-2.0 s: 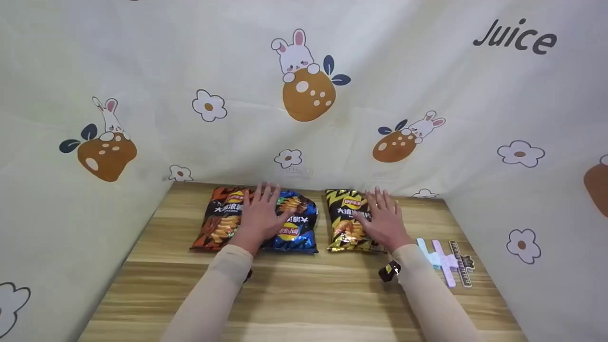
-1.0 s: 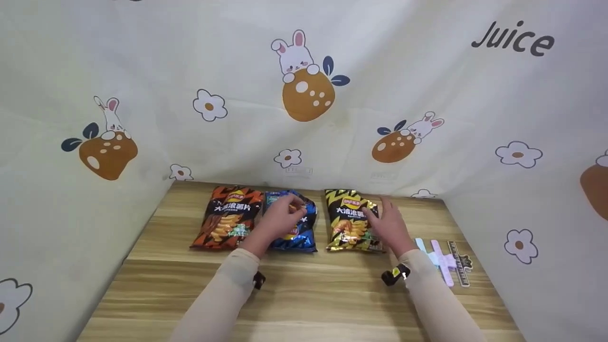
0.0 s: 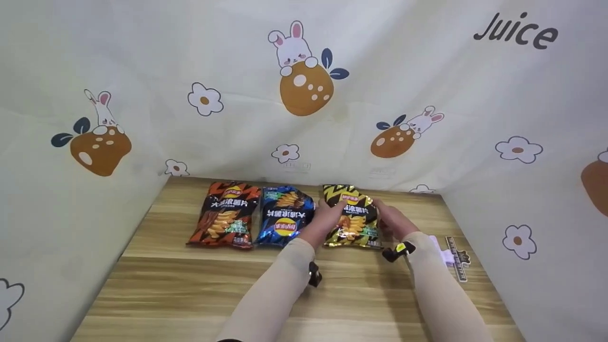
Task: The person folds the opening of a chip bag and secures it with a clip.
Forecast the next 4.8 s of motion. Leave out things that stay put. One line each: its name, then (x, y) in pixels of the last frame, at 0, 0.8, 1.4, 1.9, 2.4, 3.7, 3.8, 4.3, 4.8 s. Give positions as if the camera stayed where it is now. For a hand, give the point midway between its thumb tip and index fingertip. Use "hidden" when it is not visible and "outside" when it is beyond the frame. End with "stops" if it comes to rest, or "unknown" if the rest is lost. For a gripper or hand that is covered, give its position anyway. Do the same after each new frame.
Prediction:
yellow and black chip bag: (351, 217) (351, 216) (353, 215) (354, 213) (356, 208) (332, 214) (328, 216) (317, 222) (318, 222)
left hand: (328, 202) (332, 206) (340, 205) (340, 200) (344, 198) (319, 203) (316, 205) (306, 214) (306, 215)
right hand: (366, 211) (364, 209) (352, 210) (354, 209) (356, 205) (334, 214) (331, 216) (321, 222) (323, 221)

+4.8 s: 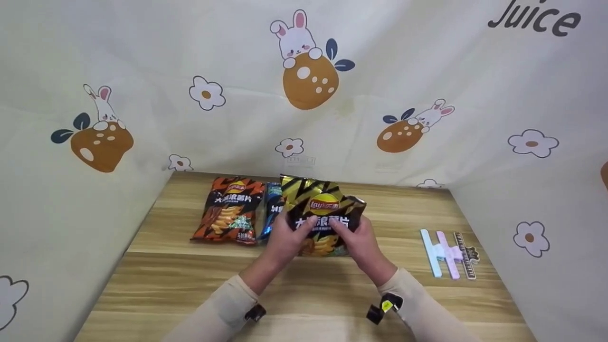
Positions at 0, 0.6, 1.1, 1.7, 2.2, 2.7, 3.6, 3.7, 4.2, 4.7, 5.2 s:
yellow and black chip bag: (322, 219) (322, 239) (320, 249) stops
left hand: (311, 212) (314, 233) (315, 246) (314, 244) (314, 245) (313, 244) (313, 243) (313, 243) (307, 232) (310, 221) (321, 226)
right hand: (327, 218) (328, 235) (327, 250) (327, 247) (340, 245) (351, 241) (350, 246) stops

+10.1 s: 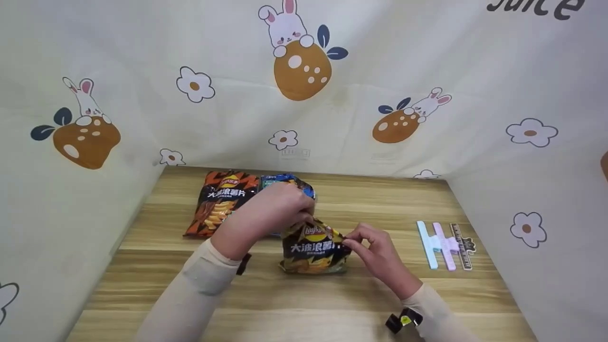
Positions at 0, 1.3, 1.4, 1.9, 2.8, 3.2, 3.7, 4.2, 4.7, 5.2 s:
light blue bag clip: (429, 243) (429, 243) (429, 243) (429, 243) (429, 243) (429, 243) (427, 244) (424, 243) (414, 236) (405, 229)
right hand: (341, 247) (342, 243) (341, 243) (369, 234) (437, 235) (435, 245) (430, 247) (425, 241) (413, 232) (404, 227)

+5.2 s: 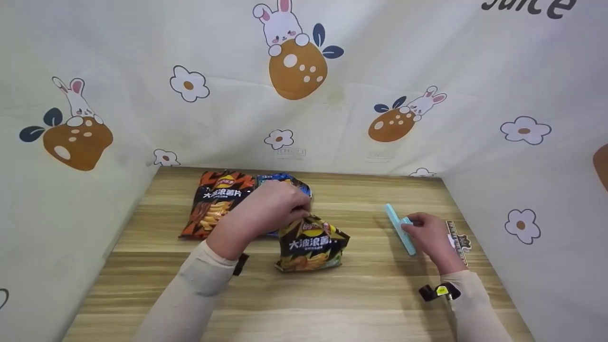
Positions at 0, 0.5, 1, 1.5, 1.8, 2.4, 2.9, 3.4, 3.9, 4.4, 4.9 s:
light blue bag clip: (402, 228) (391, 226) (370, 220) (347, 227) (338, 227) (335, 228) stops
left hand: (304, 217) (304, 217) (306, 218) (305, 217) (306, 217) (305, 216) (305, 216) (305, 216) (294, 209) (289, 211) (289, 212)
right hand: (401, 225) (391, 224) (374, 221) (349, 228) (340, 229) (335, 228) stops

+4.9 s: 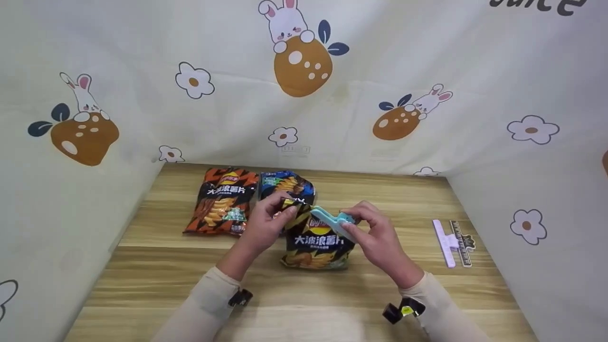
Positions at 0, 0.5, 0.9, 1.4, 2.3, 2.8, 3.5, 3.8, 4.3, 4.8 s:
yellow and black chip bag: (317, 237) (318, 238) (318, 238) (319, 238) (322, 237) (328, 232) (335, 224) (339, 222) (343, 217) (349, 209)
light blue bag clip: (336, 223) (329, 219) (329, 219) (329, 219) (334, 217) (340, 208) (348, 199) (350, 195) (352, 189) (356, 183)
left hand: (293, 209) (294, 210) (295, 209) (302, 233) (301, 250) (306, 251) (309, 241) (310, 242) (315, 236) (328, 232)
right hand: (336, 222) (329, 219) (329, 217) (328, 215) (333, 211) (340, 202) (349, 191) (350, 187) (352, 182) (357, 176)

